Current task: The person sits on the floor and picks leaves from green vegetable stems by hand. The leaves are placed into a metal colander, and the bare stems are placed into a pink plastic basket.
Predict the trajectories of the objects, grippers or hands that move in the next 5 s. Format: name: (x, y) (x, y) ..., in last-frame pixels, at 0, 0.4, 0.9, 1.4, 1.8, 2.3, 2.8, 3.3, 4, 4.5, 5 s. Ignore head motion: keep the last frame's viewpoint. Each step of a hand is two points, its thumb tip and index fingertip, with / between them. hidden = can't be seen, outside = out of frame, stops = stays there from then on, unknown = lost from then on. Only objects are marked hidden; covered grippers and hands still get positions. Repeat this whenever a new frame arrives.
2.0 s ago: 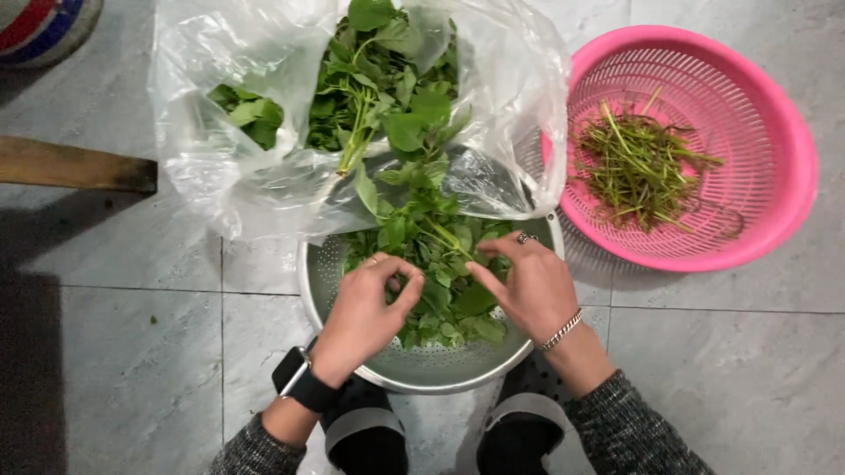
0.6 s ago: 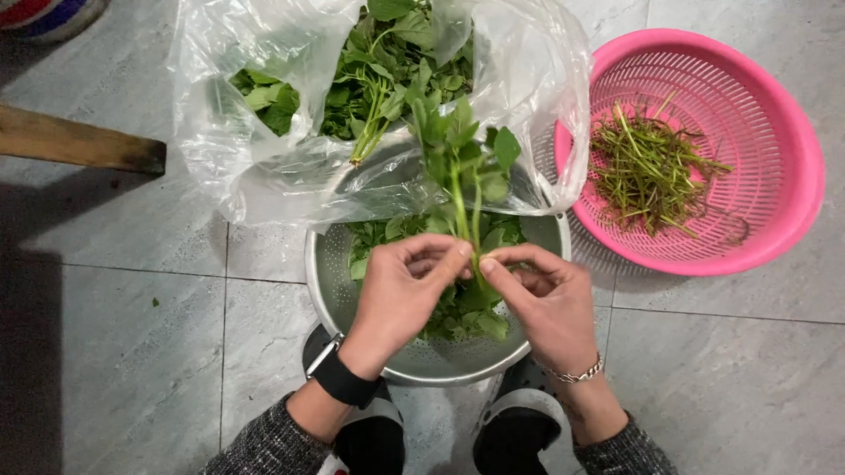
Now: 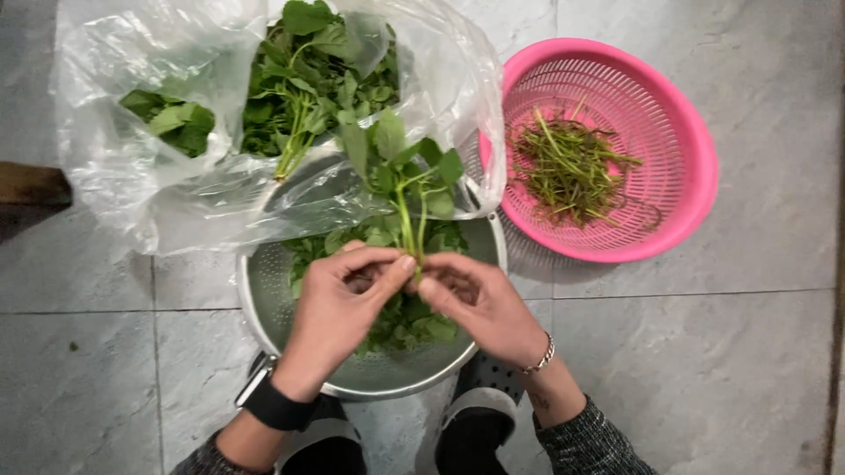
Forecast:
leafy green vegetable sprig: (404, 191) (421, 191) (423, 191) (418, 193) (391, 199) (396, 207) (425, 208) (430, 208) (437, 206) stops
left hand: (411, 264)/(407, 256) (403, 262)/(397, 250) (383, 281)/(387, 272) (364, 274)/(372, 264) (396, 270)/(392, 255) (395, 272)/(396, 263) (402, 272)/(393, 258) (392, 297)/(402, 271) (377, 268)/(373, 251) (364, 256)/(374, 257) (363, 276)/(368, 267)
right hand: (419, 288)/(414, 268) (428, 276)/(418, 271) (430, 278)/(419, 267) (425, 282)/(415, 271) (405, 305)/(401, 291) (419, 291)/(418, 266) (412, 299)/(404, 276) (419, 286)/(417, 270) (425, 280)/(430, 273) stops

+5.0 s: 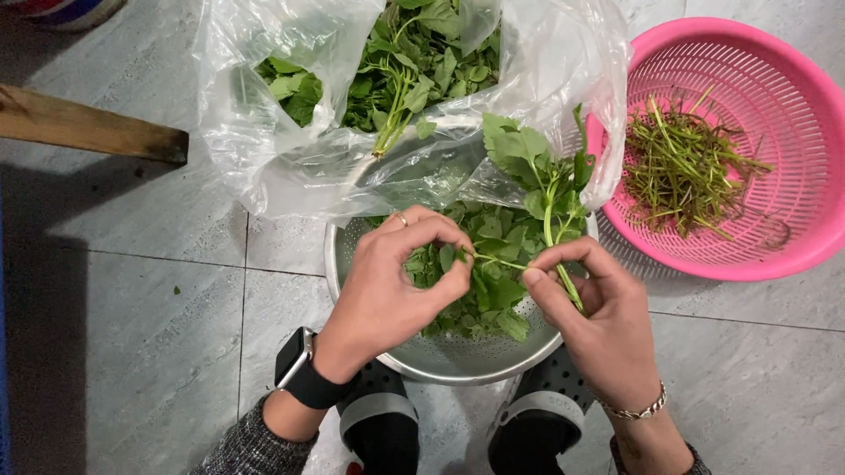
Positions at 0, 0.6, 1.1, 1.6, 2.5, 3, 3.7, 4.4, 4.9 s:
left hand: (464, 265)/(470, 256) (452, 267)/(456, 254) (475, 265)/(472, 256) (460, 277)/(454, 270) (466, 260)/(487, 241) (460, 254)/(462, 247) (449, 255)/(455, 254) (478, 275)/(475, 265) (480, 278)/(475, 269)
right hand: (526, 277)/(532, 268) (524, 281)/(528, 271) (523, 278)/(528, 273) (523, 280)/(528, 274) (516, 287)/(520, 281) (520, 283)/(524, 277) stops

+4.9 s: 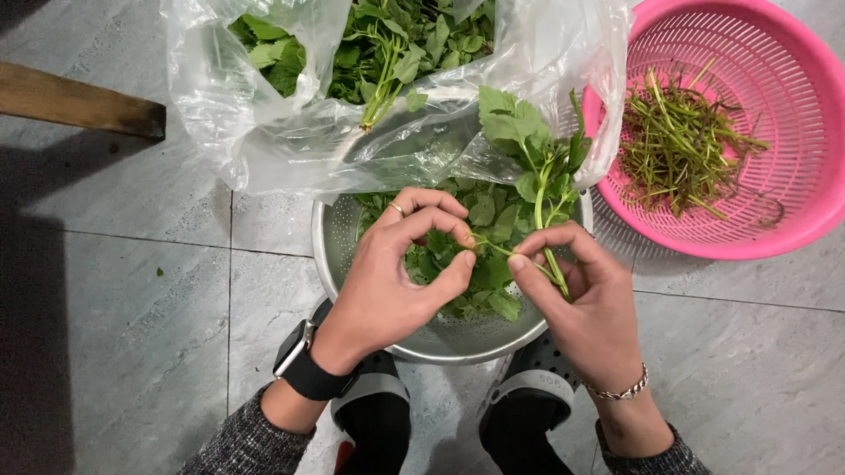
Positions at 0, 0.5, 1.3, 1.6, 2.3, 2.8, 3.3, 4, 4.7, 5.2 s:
leafy green vegetable sprig: (540, 185) (541, 182) (531, 180) (531, 179) (529, 183) (529, 181) (518, 181) (521, 183) (525, 185) (538, 184)
left hand: (471, 257)/(467, 247) (463, 247)/(463, 241) (455, 238)/(460, 235) (454, 246)/(458, 243) (464, 254)/(464, 250) (450, 245)/(457, 240) (487, 256)/(482, 248) (479, 253)/(481, 245) (477, 258)/(478, 251) (457, 233)/(462, 229)
right hand: (514, 261)/(519, 256) (513, 260)/(518, 253) (511, 259)/(513, 260) (517, 258)/(515, 259) (515, 258)/(516, 263) (524, 260)/(520, 261) (514, 266)/(510, 264) (510, 264)/(511, 267) (500, 271)/(500, 265) (510, 266)/(510, 259)

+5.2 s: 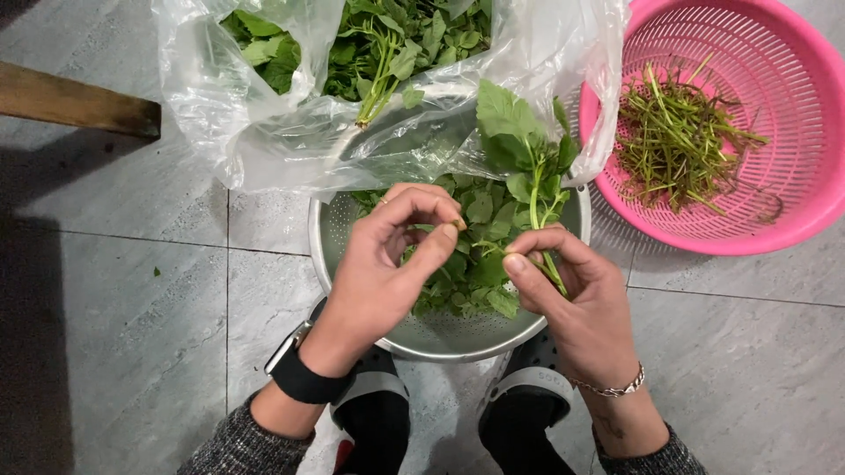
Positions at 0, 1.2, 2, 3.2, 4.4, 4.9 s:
leafy green vegetable sprig: (536, 179) (547, 182) (542, 182) (552, 186) (543, 185) (521, 177)
left hand: (454, 230)/(459, 226) (479, 265)/(482, 260) (484, 261)/(493, 254) (485, 257)/(484, 252) (461, 254)/(462, 251) (471, 237)/(501, 244)
right hand: (508, 262)/(508, 256) (504, 265)/(509, 250) (501, 268)/(507, 252) (506, 261)/(513, 252) (497, 265)/(504, 254) (490, 279)/(499, 246)

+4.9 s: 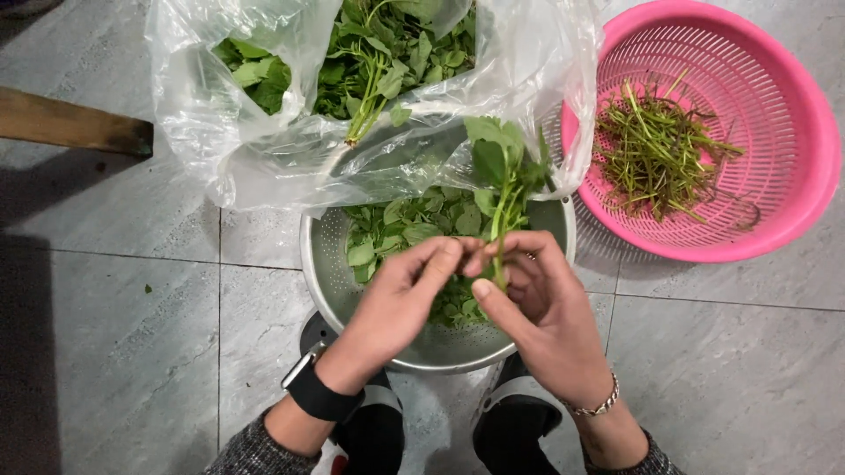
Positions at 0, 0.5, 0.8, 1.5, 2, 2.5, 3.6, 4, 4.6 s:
leafy green vegetable sprig: (504, 191) (465, 188) (458, 191) (455, 189) (450, 192) (444, 186) (445, 194) (471, 188) (525, 204)
thin bare green stem: hidden hidden hidden (525, 234) (578, 281) hidden hidden hidden hidden
left hand: (457, 250)/(488, 256) (463, 242)/(479, 251) (474, 257)/(477, 248) (465, 250)/(466, 229) (453, 238)/(454, 216) (457, 241)/(447, 218) (457, 233)/(427, 238) (466, 255)/(449, 244) (490, 274)/(464, 264)
right hand: (477, 290)/(484, 258) (489, 276)/(499, 266) (491, 274)/(494, 270) (481, 278)/(487, 271) (520, 276)/(517, 273) (557, 235)/(552, 225) (477, 290)/(490, 288) (672, 197)/(631, 186) (498, 262)/(489, 253)

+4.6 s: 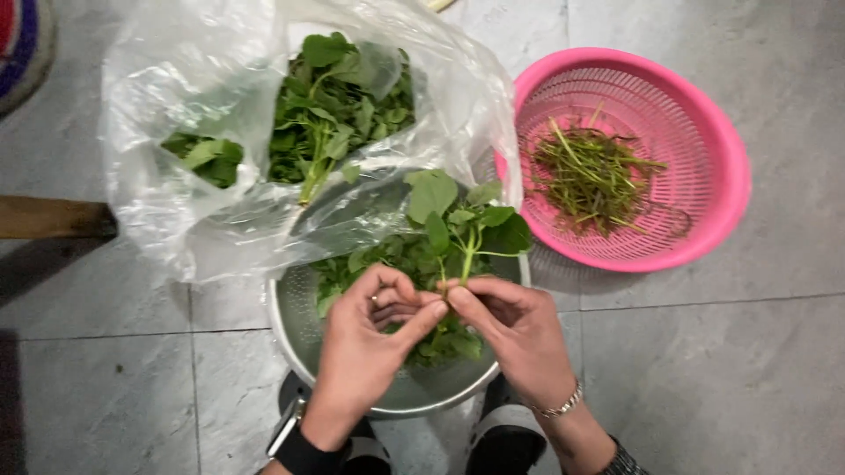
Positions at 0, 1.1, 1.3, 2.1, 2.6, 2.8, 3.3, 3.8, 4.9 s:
leafy green vegetable sprig: (469, 240) (454, 254) (453, 253) (449, 261) stops
left hand: (445, 310)/(418, 304) (417, 306)/(419, 283) (414, 306)/(409, 292) (409, 304)/(410, 298) (425, 324)/(425, 307) (426, 321)/(423, 313) (425, 318)/(423, 311) (413, 306)/(414, 300) (412, 300)/(408, 289)
right hand: (452, 298)/(444, 289) (448, 307)/(448, 309) (449, 306)/(447, 309) (443, 309)/(440, 317) (454, 303)/(452, 312) (452, 302)/(450, 312) (453, 305)/(447, 310) (455, 306)/(451, 309) (447, 309)/(448, 316)

